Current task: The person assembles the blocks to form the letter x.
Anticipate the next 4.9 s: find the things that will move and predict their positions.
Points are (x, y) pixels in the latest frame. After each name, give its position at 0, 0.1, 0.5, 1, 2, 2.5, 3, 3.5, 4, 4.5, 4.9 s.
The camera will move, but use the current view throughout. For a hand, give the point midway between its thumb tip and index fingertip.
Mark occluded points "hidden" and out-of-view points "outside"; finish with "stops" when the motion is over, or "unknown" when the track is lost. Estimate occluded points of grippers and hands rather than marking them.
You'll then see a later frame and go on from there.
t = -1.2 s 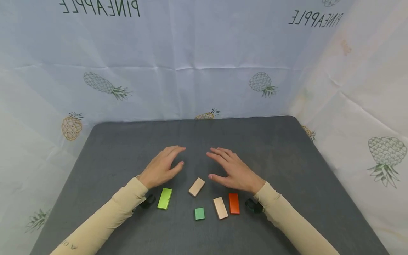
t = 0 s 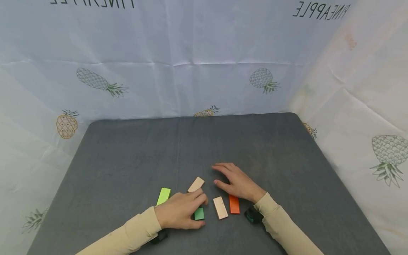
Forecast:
green square block: (200, 214) (200, 214) (200, 214) (202, 214) (200, 167) (199, 155) (199, 153) (200, 154) (199, 159) (200, 163) (200, 162)
left hand: (204, 218) (206, 221) (205, 220) (202, 219) (201, 173) (199, 159) (201, 157) (202, 158) (202, 162) (202, 167) (202, 166)

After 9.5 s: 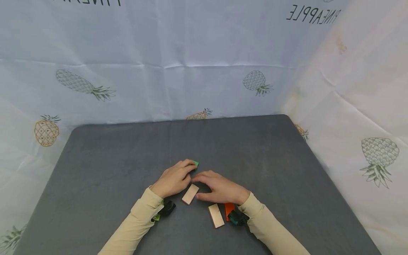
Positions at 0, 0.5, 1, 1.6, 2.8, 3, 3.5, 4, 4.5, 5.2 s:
plain wooden rectangular block: (191, 194) (191, 194) (191, 194) (188, 199) (196, 191) (197, 188) (199, 184) (203, 178) (204, 174) (204, 171)
right hand: (193, 191) (188, 198) (185, 203) (186, 202) (192, 196) (193, 193) (195, 189) (199, 182) (200, 178) (200, 174)

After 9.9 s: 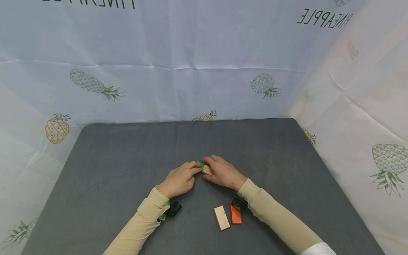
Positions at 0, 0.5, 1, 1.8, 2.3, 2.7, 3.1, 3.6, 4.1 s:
left hand: (198, 173) (198, 173) (198, 173) (198, 173) (198, 174) (203, 184) (215, 200) (223, 215) (223, 222)

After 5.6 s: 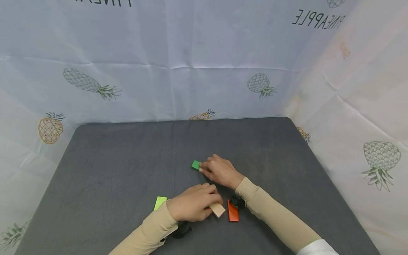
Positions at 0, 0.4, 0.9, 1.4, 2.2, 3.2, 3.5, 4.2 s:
plain wooden rectangular block: (217, 210) (210, 197) (199, 183) (190, 175) (183, 168) (184, 157) stops
left hand: (217, 210) (210, 199) (198, 185) (189, 177) (182, 171) (181, 158) stops

